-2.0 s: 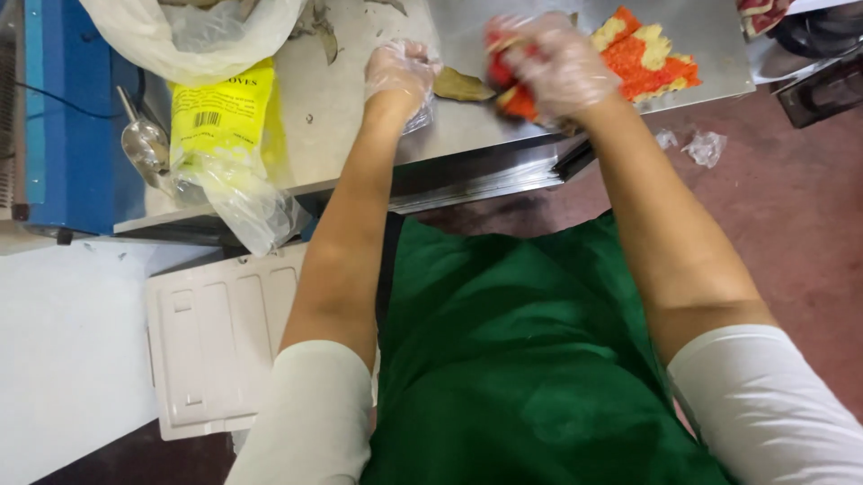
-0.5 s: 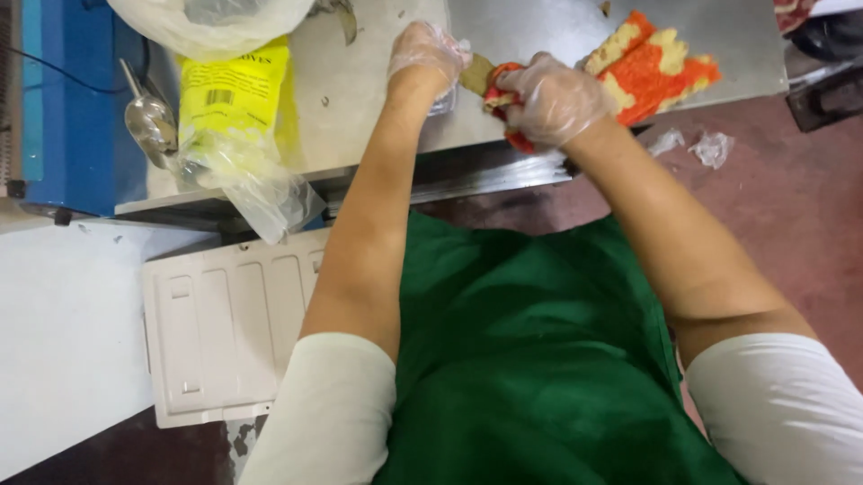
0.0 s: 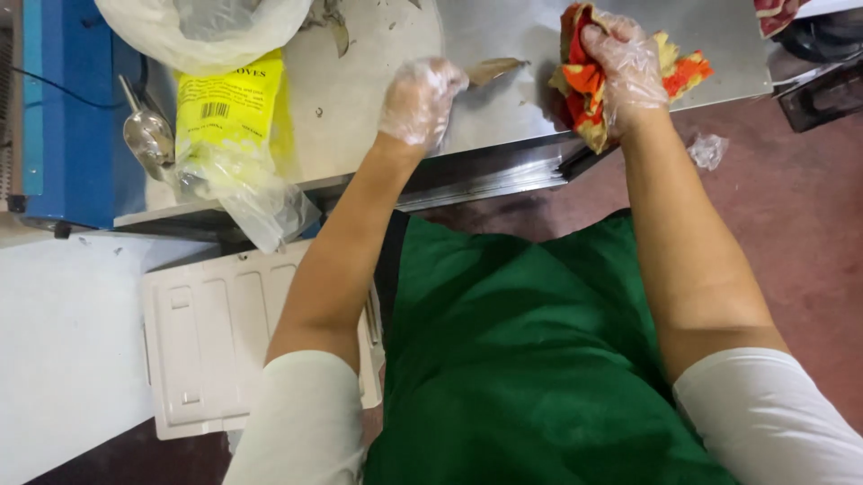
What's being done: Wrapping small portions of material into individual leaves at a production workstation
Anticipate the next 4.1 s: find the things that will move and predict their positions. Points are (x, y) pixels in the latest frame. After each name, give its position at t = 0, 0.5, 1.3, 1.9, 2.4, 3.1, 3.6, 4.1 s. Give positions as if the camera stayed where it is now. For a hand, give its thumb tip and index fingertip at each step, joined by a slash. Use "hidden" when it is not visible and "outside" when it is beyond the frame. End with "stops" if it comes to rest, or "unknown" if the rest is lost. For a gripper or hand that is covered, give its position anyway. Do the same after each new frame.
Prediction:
orange and yellow patterned cloth: (600, 78) (612, 83) (626, 70) (617, 80) (610, 91) (606, 91) (617, 91) (613, 78)
dried bay leaf: (494, 70) (466, 105) (485, 96) (473, 94) (469, 96) (473, 95) (476, 95) (496, 86)
left hand: (453, 74)/(466, 78) (479, 144)/(472, 113) (481, 148)/(473, 107) (484, 149)/(474, 111) (484, 150)/(473, 109) (484, 150)/(472, 115) (482, 147)/(474, 108) (472, 63)/(466, 64)
right hand: (584, 30)/(591, 23) (495, 105)/(480, 76) (528, 80)/(522, 46) (508, 116)/(495, 103) (496, 112)/(483, 105) (494, 114)/(478, 101) (507, 107)/(503, 84) (646, 4)/(628, 31)

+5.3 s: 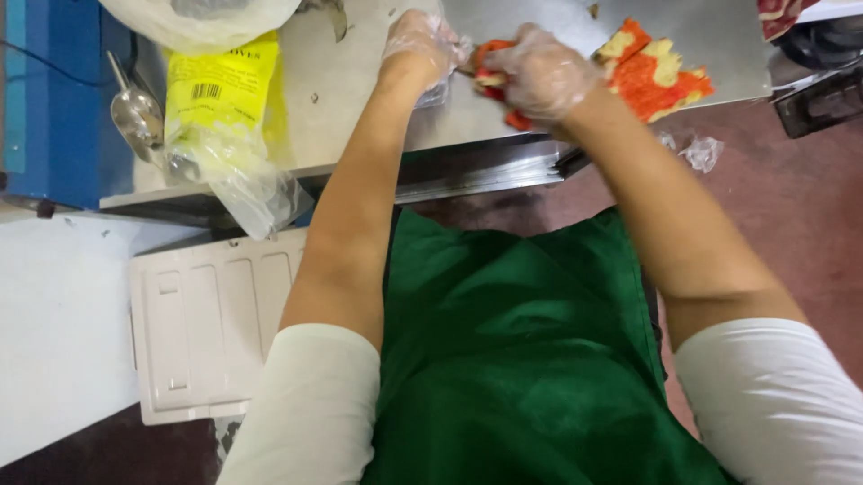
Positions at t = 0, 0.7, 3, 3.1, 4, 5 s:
orange and yellow patterned cloth: (623, 77) (640, 74) (616, 52) stops
dried bay leaf: (467, 65) (491, 62) hidden hidden hidden hidden
broad dried bay leaf: hidden hidden hidden hidden (490, 43) (527, 95)
left hand: (464, 60)/(456, 50) (476, 46)/(459, 48) unknown
right hand: (494, 83)/(481, 79) (532, 78)/(522, 65) (583, 93)/(592, 48) (593, 111)/(583, 84) (519, 39)/outside (551, 88)/(559, 80)

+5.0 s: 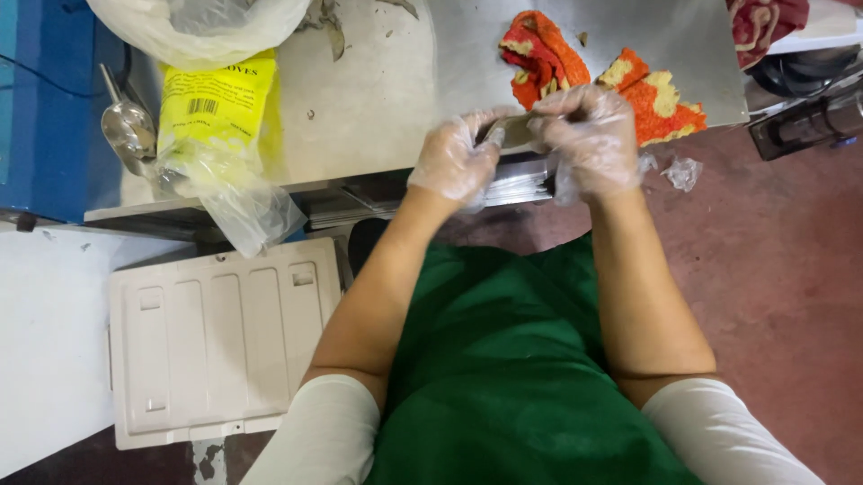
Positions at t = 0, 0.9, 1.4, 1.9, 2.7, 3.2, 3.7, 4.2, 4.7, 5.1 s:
orange and yellow patterned cloth: (600, 81) (600, 81) (600, 81) (600, 81) (614, 90) (583, 100) (603, 94) (567, 100) (601, 101) (618, 100)
broad dried bay leaf: (512, 128) (506, 116) (490, 119) (494, 108) (468, 93) (468, 88) (469, 83) (462, 88) (475, 89) (480, 84)
left hand: (495, 139)/(506, 120) (470, 131)/(462, 121) (481, 137)/(484, 134) (474, 128)/(475, 119) (431, 102)/(429, 118) (427, 107)/(419, 114) (445, 107)/(419, 113) (442, 105)/(430, 105) (466, 131)/(467, 112) (471, 134)/(486, 100)
right hand: (535, 123)/(543, 115) (537, 114)/(559, 108) (533, 115)/(559, 111) (534, 115)/(563, 113) (507, 75)/(518, 18) (441, 76)/(441, 82) (546, 92)/(534, 70) (535, 82)/(531, 66) (497, 66)/(479, 50) (537, 91)/(509, 60)

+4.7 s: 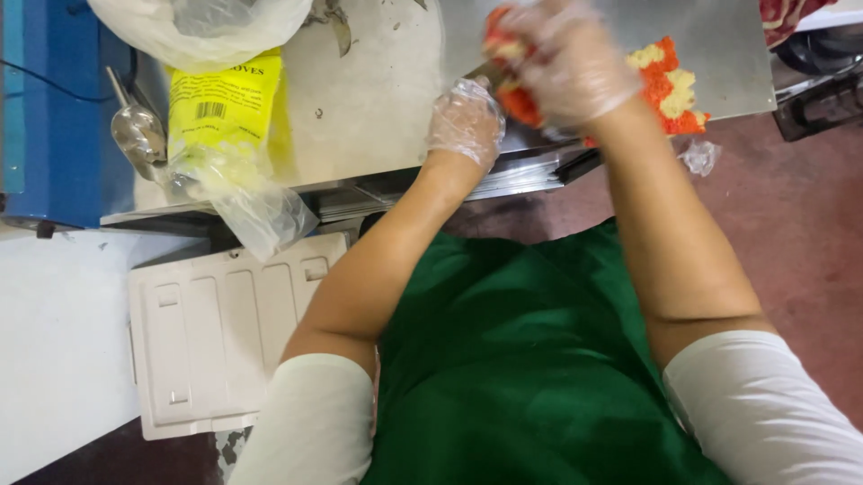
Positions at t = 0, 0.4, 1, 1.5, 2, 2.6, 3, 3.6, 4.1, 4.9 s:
orange and yellow patterned cloth: (620, 84) (637, 81) (596, 82) (589, 89) (581, 95) (572, 97) (608, 100) (593, 112) (592, 113) (519, 156)
left hand: (477, 118)/(478, 98) (483, 121)/(498, 85) (482, 128)/(484, 97) (480, 133)/(473, 113) (489, 128)/(496, 97) (471, 118)/(501, 32) (471, 107)/(466, 97) (481, 102)/(485, 68) (491, 142)/(501, 67) (490, 154)/(501, 67)
right hand: (511, 51)/(492, 34) (552, 75)/(522, 42) (580, 79)/(554, 46) (533, 55)/(495, 39) (538, 62)/(510, 55) (571, 73)/(553, 49) (507, 85)/(501, 71) (489, 72)/(504, 80) (500, 131)/(489, 120) (505, 131)/(483, 130)

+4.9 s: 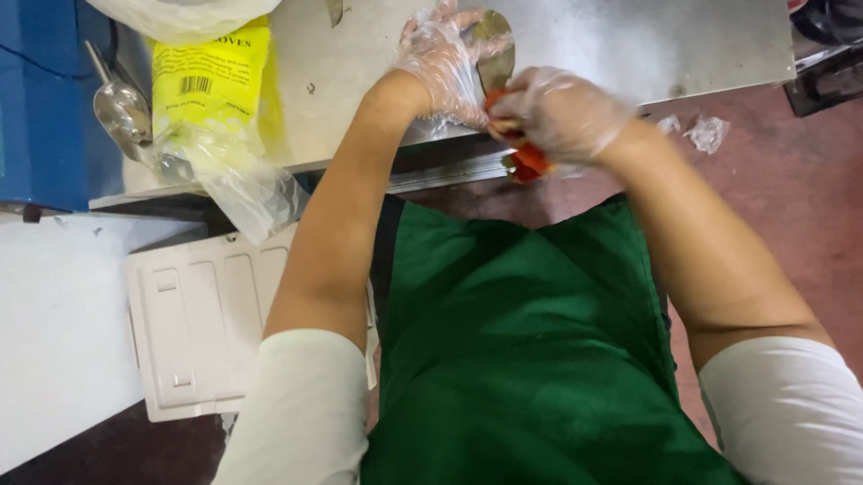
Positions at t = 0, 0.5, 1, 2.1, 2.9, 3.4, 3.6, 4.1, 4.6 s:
orange and yellow patterned cloth: (526, 135) hidden hidden (554, 121) (540, 122) (547, 112) (525, 134) (497, 82) (514, 97)
broad dried bay leaf: (494, 51) (505, 72) (478, 38) (488, 54) (462, 41) (479, 55) (455, 51) hidden hidden
left hand: (495, 133)/(507, 40) (530, 110)/(493, 83) (479, 12)/(477, 14) (403, 69)/(459, 26) (404, 67)/(461, 23) (405, 62)/(458, 21) (429, 36)/(437, 22) (521, 134)/(482, 57) (530, 143)/(478, 60)

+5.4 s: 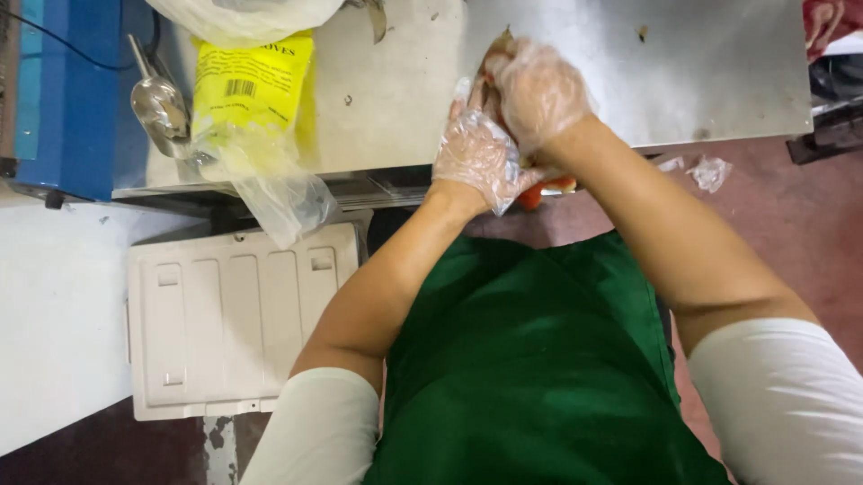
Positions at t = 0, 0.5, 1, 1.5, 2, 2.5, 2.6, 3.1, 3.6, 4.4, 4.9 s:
orange and yellow patterned cloth: (533, 155) (533, 142) (607, 102) (654, 78) (646, 98) (625, 63) (625, 60) (638, 78) (639, 76) (622, 75) (598, 104)
broad dried bay leaf: (496, 57) (487, 72) (492, 61) (484, 83) (481, 87) (499, 74) (499, 82) (500, 80) (501, 79) (514, 90) (504, 79)
left hand: (557, 173)/(516, 88) (551, 169)/(510, 87) (507, 83)/(486, 41) (507, 58)/(480, 44) (505, 73)/(499, 35) (492, 55)/(473, 38) (478, 51)/(477, 37) (494, 56)/(483, 50) (493, 52)/(486, 48) (505, 109)/(496, 89) (489, 153)/(499, 141)
right hand: (501, 89)/(497, 74) (508, 74)/(505, 59) (642, 36)/(640, 33) (758, 46)/(731, 39) (660, 116)/(658, 32) (590, 43)/(570, 43) (534, 45)/(555, 34) (533, 117)/(518, 134) (532, 113)/(511, 120) (595, 84)/(607, 55) (496, 121)/(499, 123)

